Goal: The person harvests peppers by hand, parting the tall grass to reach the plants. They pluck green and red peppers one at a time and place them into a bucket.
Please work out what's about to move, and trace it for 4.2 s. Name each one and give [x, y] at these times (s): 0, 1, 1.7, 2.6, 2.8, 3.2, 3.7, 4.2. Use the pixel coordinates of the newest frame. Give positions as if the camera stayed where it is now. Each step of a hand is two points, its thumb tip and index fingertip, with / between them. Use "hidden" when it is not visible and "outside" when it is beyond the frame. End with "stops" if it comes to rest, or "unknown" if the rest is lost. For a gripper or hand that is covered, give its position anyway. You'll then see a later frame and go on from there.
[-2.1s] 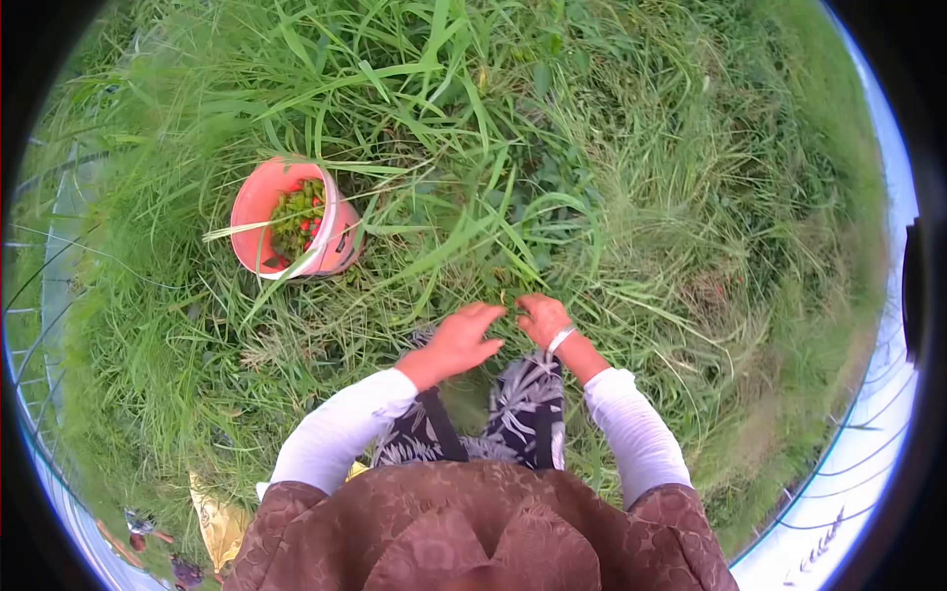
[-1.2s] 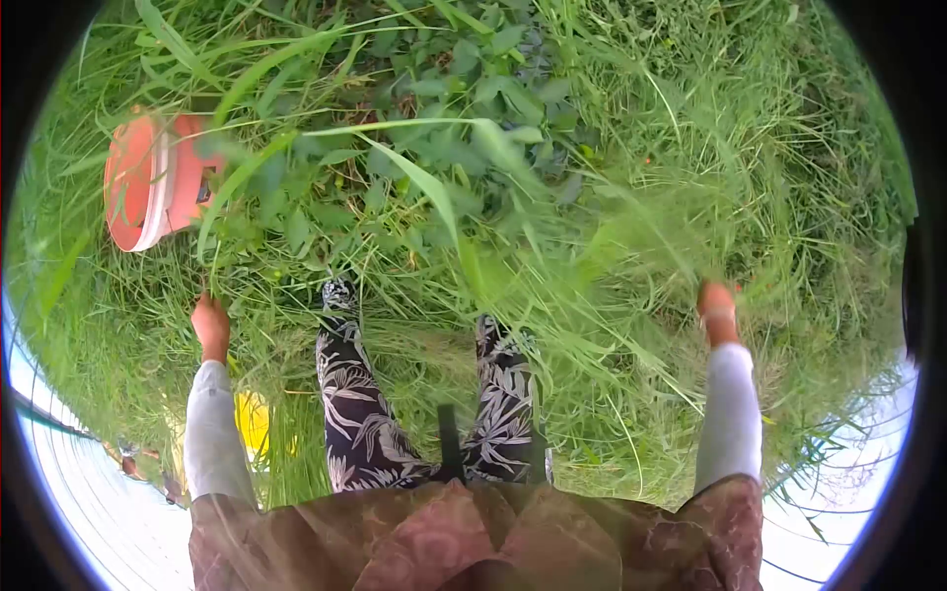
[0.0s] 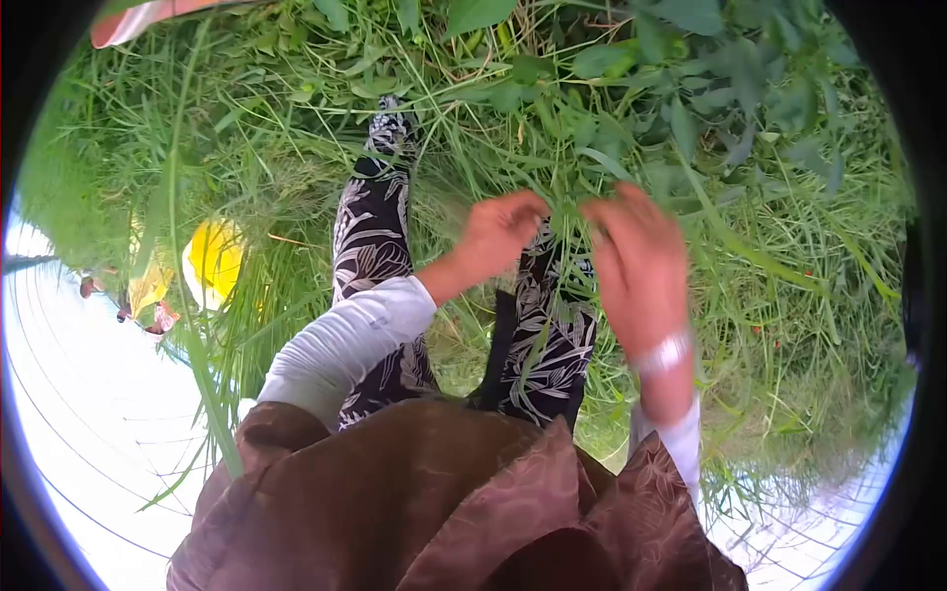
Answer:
left hand: [540, 231]/[554, 222] [497, 104]/[501, 92] [474, 90]/[480, 85] [442, 68]/[457, 67] [434, 67]/[448, 64] [430, 68]/[447, 67] [431, 70]/[455, 74] [421, 61]/[439, 59]
right hand: [610, 233]/[600, 210] [645, 168]/[652, 135] unknown

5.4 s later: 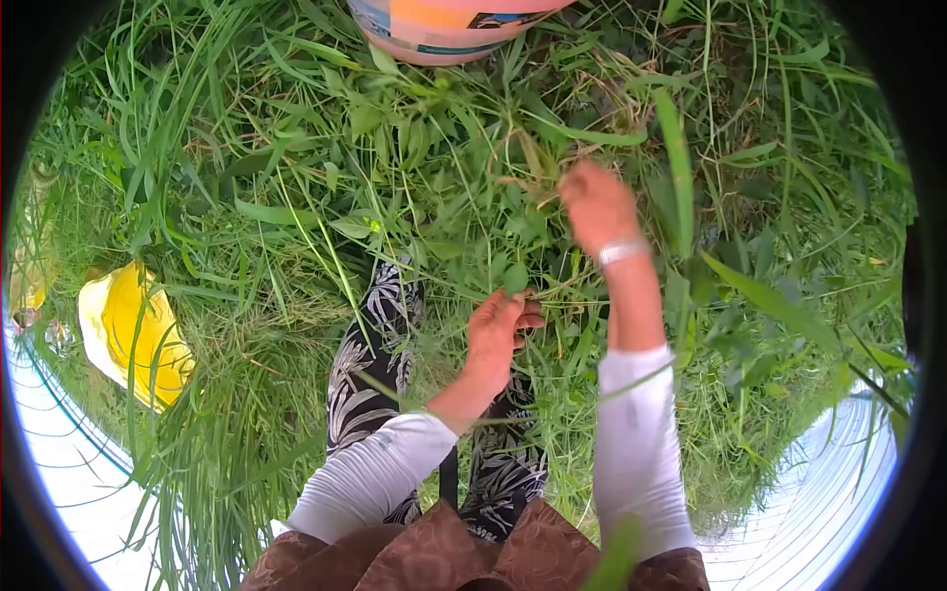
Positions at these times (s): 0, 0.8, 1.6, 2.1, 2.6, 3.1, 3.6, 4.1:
handful of green peppers: hidden hidden hidden hidden hidden hidden [567, 178] [562, 259]
leafy pepper plant branch: [473, 214] [473, 214] [498, 237] [494, 233] [487, 237] [483, 200] [507, 224] [452, 217]
left hand: [523, 298]/[529, 294] [504, 295]/[505, 285] [506, 284]/[504, 248] [481, 258]/[491, 240] [492, 249]/[505, 239] [519, 272]/[515, 251] [503, 283]/[501, 250] [480, 250]/[479, 229]
right hand: [557, 190]/[560, 186] [541, 204]/[547, 169] [534, 362]/[523, 325] [614, 288]/[610, 262] [530, 268]/[530, 240] [611, 263]/[608, 242] [539, 169]/[538, 138] [541, 253]/[540, 266]

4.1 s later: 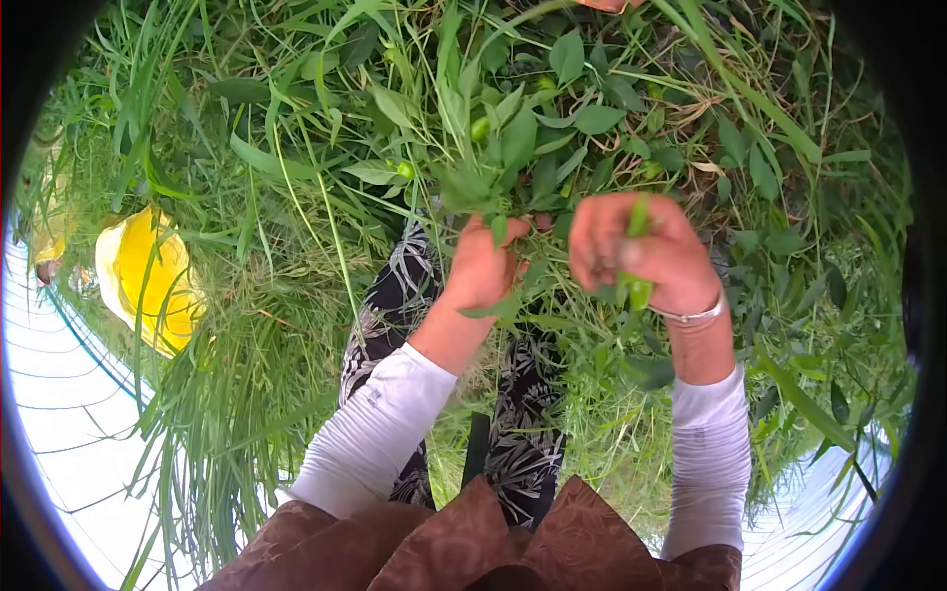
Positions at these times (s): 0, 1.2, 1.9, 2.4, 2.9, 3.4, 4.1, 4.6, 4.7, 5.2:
handful of green peppers: [636, 251] [564, 150] [577, 261] [602, 291] [654, 252] [648, 240] hidden hidden outside [503, 145]
leafy pepper plant branch: [496, 170] [494, 183] [524, 255] [533, 257] [528, 252] [525, 241] [524, 189] [530, 156] hidden hidden
left hand: [527, 214]/[528, 187] [503, 210]/[505, 201] [492, 212]/[510, 212] [483, 213]/[501, 210] [483, 209]/[502, 207] [476, 214]/[490, 205] [492, 197]/[513, 202] [459, 153]/[433, 157] [419, 121]/[398, 116] outside
right hand: [611, 239]/[605, 254] [543, 149]/[557, 138] [558, 274]/[560, 249] [620, 277]/[605, 275] [647, 233]/[661, 212] [633, 226]/[650, 210] unknown

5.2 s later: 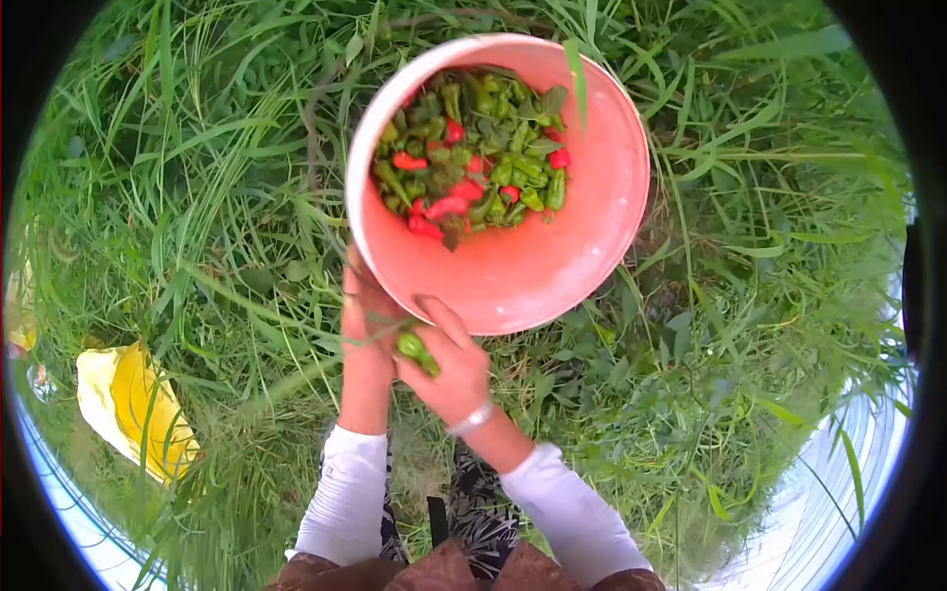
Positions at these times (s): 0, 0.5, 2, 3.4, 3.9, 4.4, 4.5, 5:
pink plastic bucket: [499, 185] [400, 205] stops
handful of green peppers: [416, 352] [463, 242] hidden hidden hidden hidden hidden hidden
tangle of pepper stems and grass: hidden hidden [510, 372] [500, 423] [503, 421] [504, 416] stops
left hand: [337, 291]/[367, 234] [335, 274]/[358, 252] [477, 360]/[481, 356] [496, 424]/[483, 405] [478, 412]/[489, 406] [500, 399]/[483, 393] [505, 396]/[479, 388] [502, 397]/[494, 397]
right hand: [410, 355]/[420, 329] [444, 259]/[454, 213] [563, 351]/[557, 345] [510, 469]/[509, 450] [555, 441]/[552, 431] [523, 389]/[521, 378] [519, 403]/[520, 392] [491, 440]/[498, 428]

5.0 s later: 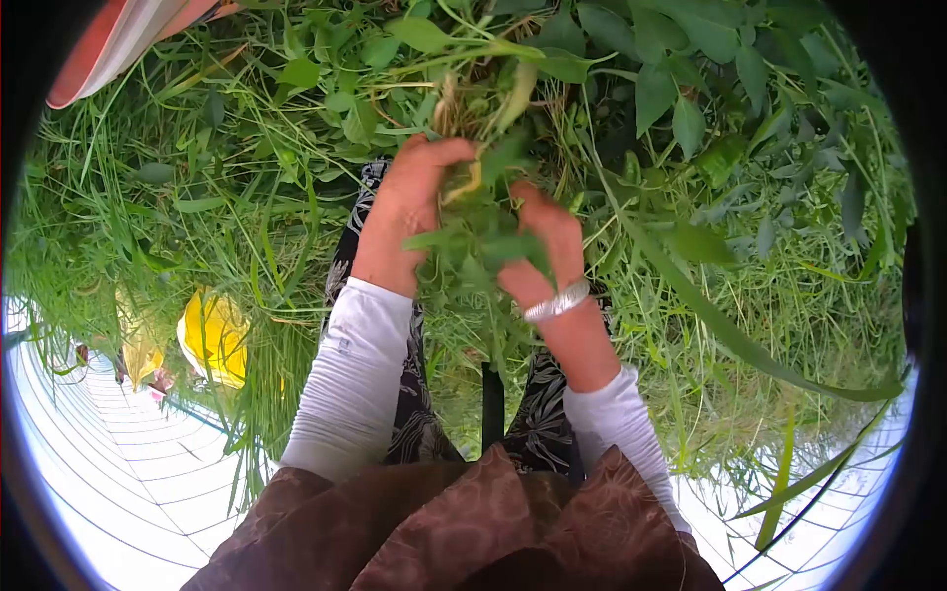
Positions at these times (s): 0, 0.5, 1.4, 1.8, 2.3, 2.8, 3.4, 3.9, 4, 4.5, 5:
handful of green peppers: hidden hidden [539, 112] [541, 120] [540, 119] [542, 160] [511, 205] [505, 232] [522, 262] [516, 409] [657, 317]
tangle of pepper stems and grass: [476, 170] [459, 161] [446, 166] [450, 167] [451, 167] [459, 170] [462, 145] [461, 134] [459, 129] [444, 120] [461, 119]
left hand: [477, 139]/[477, 146] [462, 139]/[462, 136] [446, 132]/[460, 131] [451, 136]/[456, 135] [451, 136]/[453, 134] [453, 133]/[461, 137] [467, 129]/[491, 136] [470, 130]/[485, 133] [464, 127]/[475, 130] [428, 126]/[444, 122] [430, 131]/[443, 123]
right hand: [499, 229]/[514, 204] [513, 95]/[529, 79] [558, 88]/[542, 87] [549, 88]/[545, 86] [559, 93]/[543, 97] [538, 127]/[535, 112] [497, 213]/[505, 175] [496, 240]/[494, 205] [507, 280]/[508, 240] [516, 453]/[521, 404] [686, 287]/[676, 260]

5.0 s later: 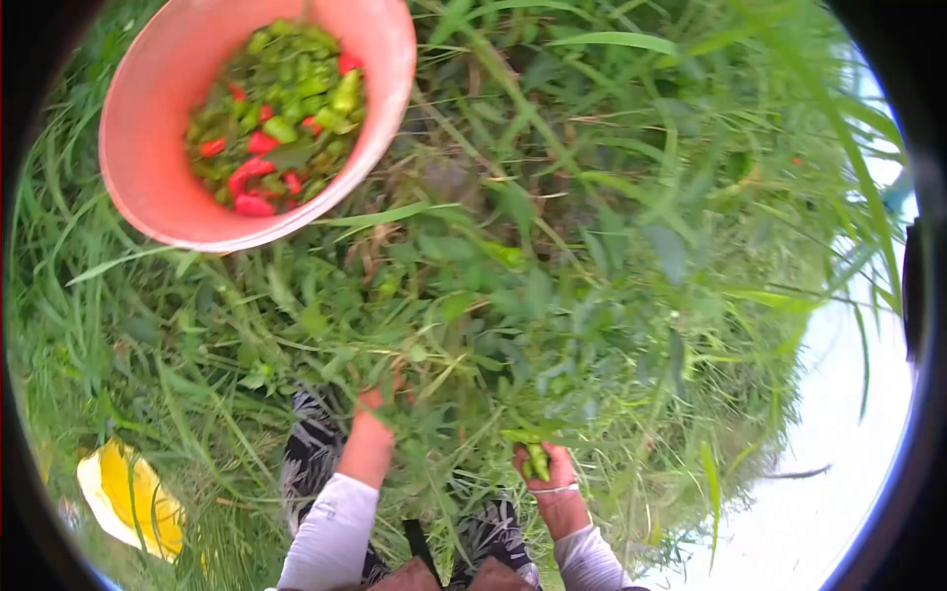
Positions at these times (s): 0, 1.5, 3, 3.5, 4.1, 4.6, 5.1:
handful of green peppers: [536, 461] [435, 370] hidden [453, 388] [422, 515] [437, 391] [414, 351]
leafy pepper plant branch: hidden [402, 385] [385, 377] [355, 378] [352, 392] [326, 389] [320, 378]
left hand: [394, 375]/[397, 368] [388, 375]/[397, 367] [389, 393]/[400, 368] [351, 422]/[360, 404] [358, 361]/[362, 348] [331, 358]/[340, 342] [309, 370]/[322, 361]
right hand: [548, 441]/[539, 430] [416, 367]/[425, 354] [426, 426]/[429, 407] [427, 401]/[429, 378] [421, 510]/[414, 493] [423, 369]/[421, 361] [402, 352]/[416, 342]

